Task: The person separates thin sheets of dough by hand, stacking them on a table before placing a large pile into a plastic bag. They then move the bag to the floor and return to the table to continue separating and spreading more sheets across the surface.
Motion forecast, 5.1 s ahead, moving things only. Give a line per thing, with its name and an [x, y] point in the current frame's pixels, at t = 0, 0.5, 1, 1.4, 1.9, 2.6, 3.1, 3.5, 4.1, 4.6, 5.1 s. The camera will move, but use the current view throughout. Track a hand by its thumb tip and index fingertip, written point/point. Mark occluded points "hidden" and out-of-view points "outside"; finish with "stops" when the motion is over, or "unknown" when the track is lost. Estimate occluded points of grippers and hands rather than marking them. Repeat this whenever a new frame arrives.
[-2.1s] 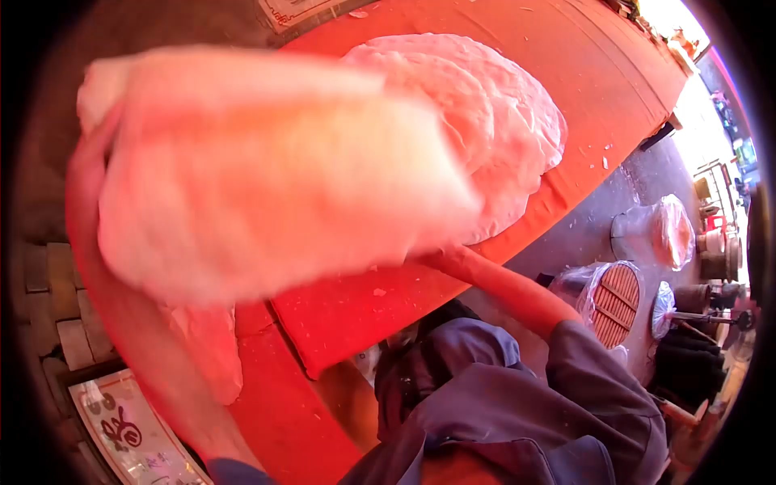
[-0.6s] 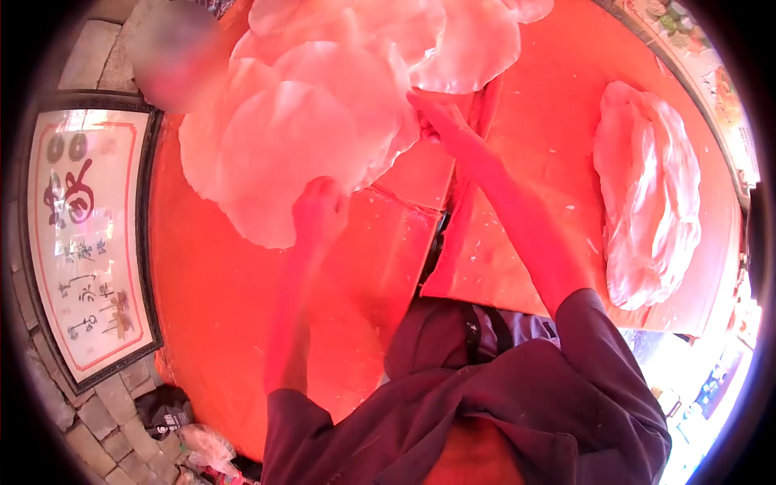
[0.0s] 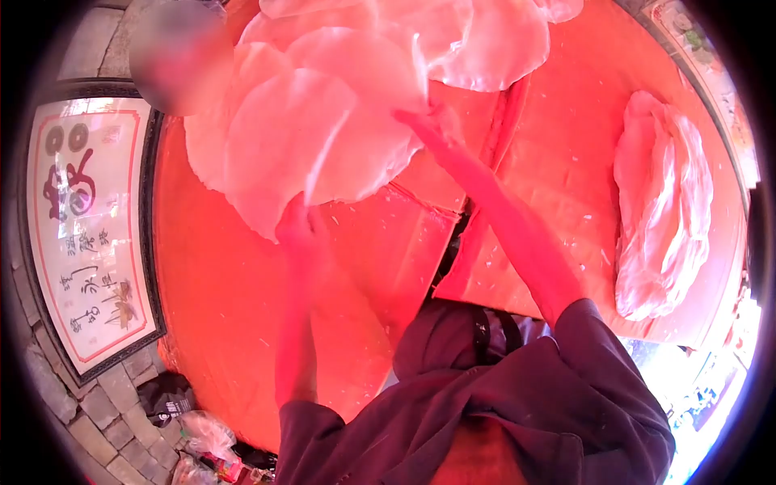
thin round dough sheet: [361, 103] [446, 156] [451, 192] [533, 204] [745, 289] [681, 289] hidden hidden hidden hidden hidden
thin round dough sheet: [289, 145] [387, 186] [320, 138] [336, 139] [409, 169] [711, 216] [690, 228] [669, 192] stops
thin round dough sheet: hidden hidden hidden hidden hidden hidden hidden [445, 6] [428, 24] [514, 107] [520, 101]
left hand: [320, 206]/[312, 190] [459, 244]/[453, 225] [371, 228]/[352, 193] [348, 225]/[347, 202] [409, 232]/[399, 230] [726, 178]/[720, 161] [611, 184]/[602, 182] [452, 78]/[443, 54] [436, 41]/[436, 43] [514, 178]/[499, 149] [522, 159]/[506, 136]
right hand: [399, 113]/[408, 115] [492, 196]/[490, 190] [527, 216]/[532, 196] [618, 233]/[623, 213] unknown

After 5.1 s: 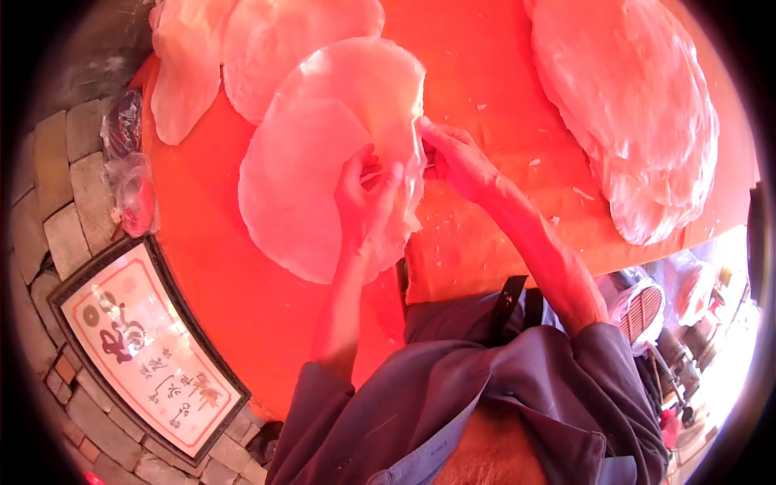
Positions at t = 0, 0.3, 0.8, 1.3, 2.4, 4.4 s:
thin round dough sheet: [358, 109] [361, 104] [379, 121] [369, 107] [360, 103] hidden
thin round dough sheet: [301, 194] [301, 194] [301, 194] [301, 194] [301, 194] [489, 190]
left hand: [394, 166]/[374, 146] [411, 165]/[394, 146] [378, 171]/[384, 181] [406, 171]/[407, 174] [406, 151]/[387, 139] [403, 167]/[404, 149]
right hand: [423, 122]/[404, 137] [412, 129]/[401, 139] [429, 118]/[419, 134] [406, 153]/[405, 146] [413, 120]/[397, 134] unknown

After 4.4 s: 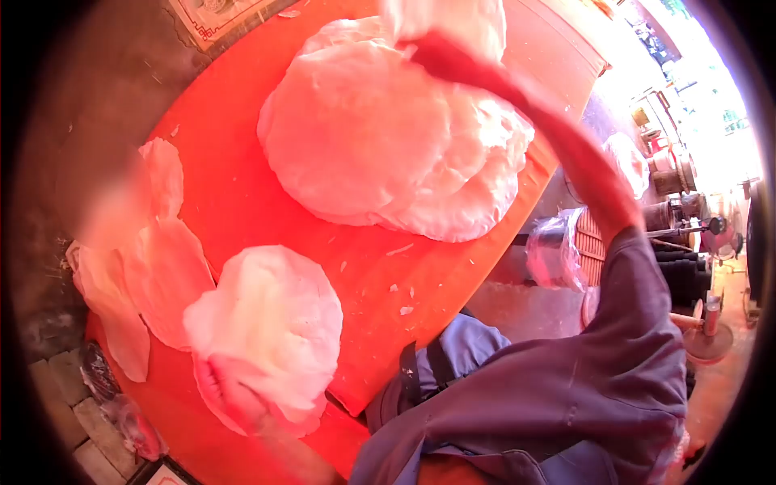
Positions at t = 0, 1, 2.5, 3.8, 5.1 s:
thin round dough sheet: [446, 24] [398, 34] hidden hidden hidden
thin round dough sheet: [267, 333] [249, 380] [311, 152] [311, 152] hidden
thin round dough sheet: [167, 276] [167, 276] [160, 291] [248, 323] [400, 143]
left hand: [211, 354]/[215, 343] [294, 362]/[270, 355] [192, 287]/[191, 289] [291, 326]/[286, 320] [282, 337]/[278, 324]
right hand: [398, 42]/[402, 39] [386, 94]/[380, 69] [333, 254]/[330, 229] [280, 297]/[279, 304] [396, 75]/[390, 85]

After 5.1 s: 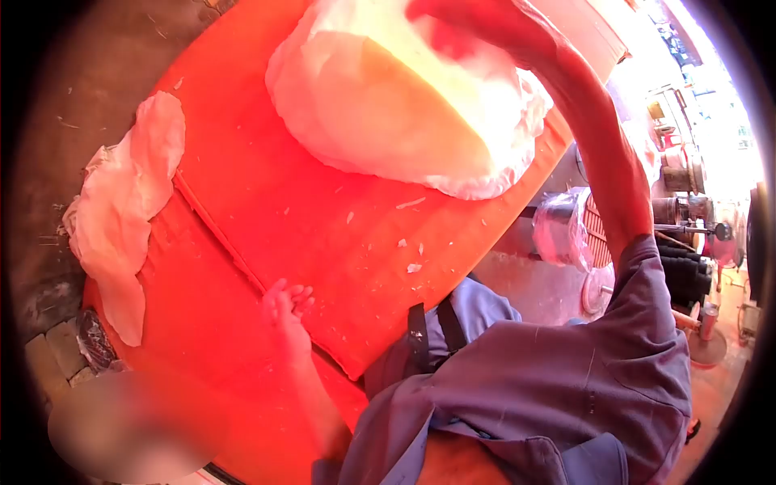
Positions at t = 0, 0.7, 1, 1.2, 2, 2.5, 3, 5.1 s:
thin round dough sheet: [424, 79] [537, 83] [503, 47] [483, 29] hidden hidden hidden hidden
thin round dough sheet: hidden [310, 193] [262, 207] [209, 224] [408, 89] [397, 75] stops
thin round dough sheet: [158, 136] [158, 136] [158, 136] [158, 136] [158, 136] [147, 145] [141, 148] hidden
left hand: [280, 292]/[277, 278] [262, 262]/[270, 252] unknown
right hand: [427, 6]/[419, 17] outside unknown

